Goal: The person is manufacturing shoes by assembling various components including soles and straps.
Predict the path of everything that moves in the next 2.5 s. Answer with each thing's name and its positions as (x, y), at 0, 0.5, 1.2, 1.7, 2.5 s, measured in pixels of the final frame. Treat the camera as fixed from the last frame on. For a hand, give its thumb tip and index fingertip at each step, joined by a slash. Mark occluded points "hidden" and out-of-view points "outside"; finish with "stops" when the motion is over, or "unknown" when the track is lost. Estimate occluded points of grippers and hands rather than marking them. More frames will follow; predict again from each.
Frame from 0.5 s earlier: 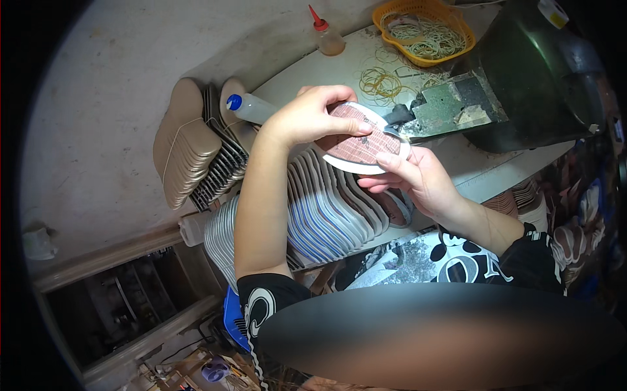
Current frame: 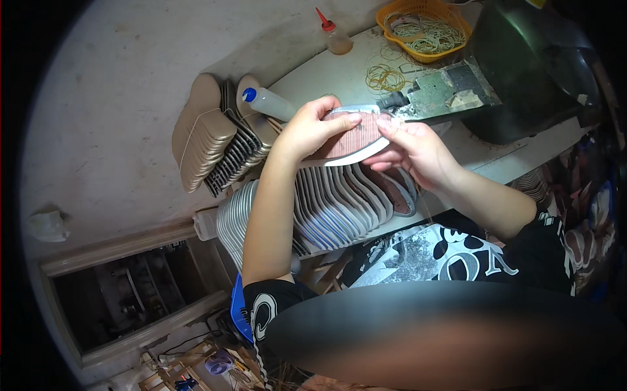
pink insole with white edging: (348, 139) (372, 162) (382, 146) (366, 121) (371, 136)
left hand: (357, 121)/(345, 122) (366, 115)/(359, 138) (362, 123)/(353, 139) (350, 86)/(314, 58) (365, 124)/(358, 116)
right hand: (386, 123)/(369, 136) (376, 164)/(374, 168) (409, 197)/(403, 202) (389, 149)/(379, 161) (391, 143)/(372, 151)

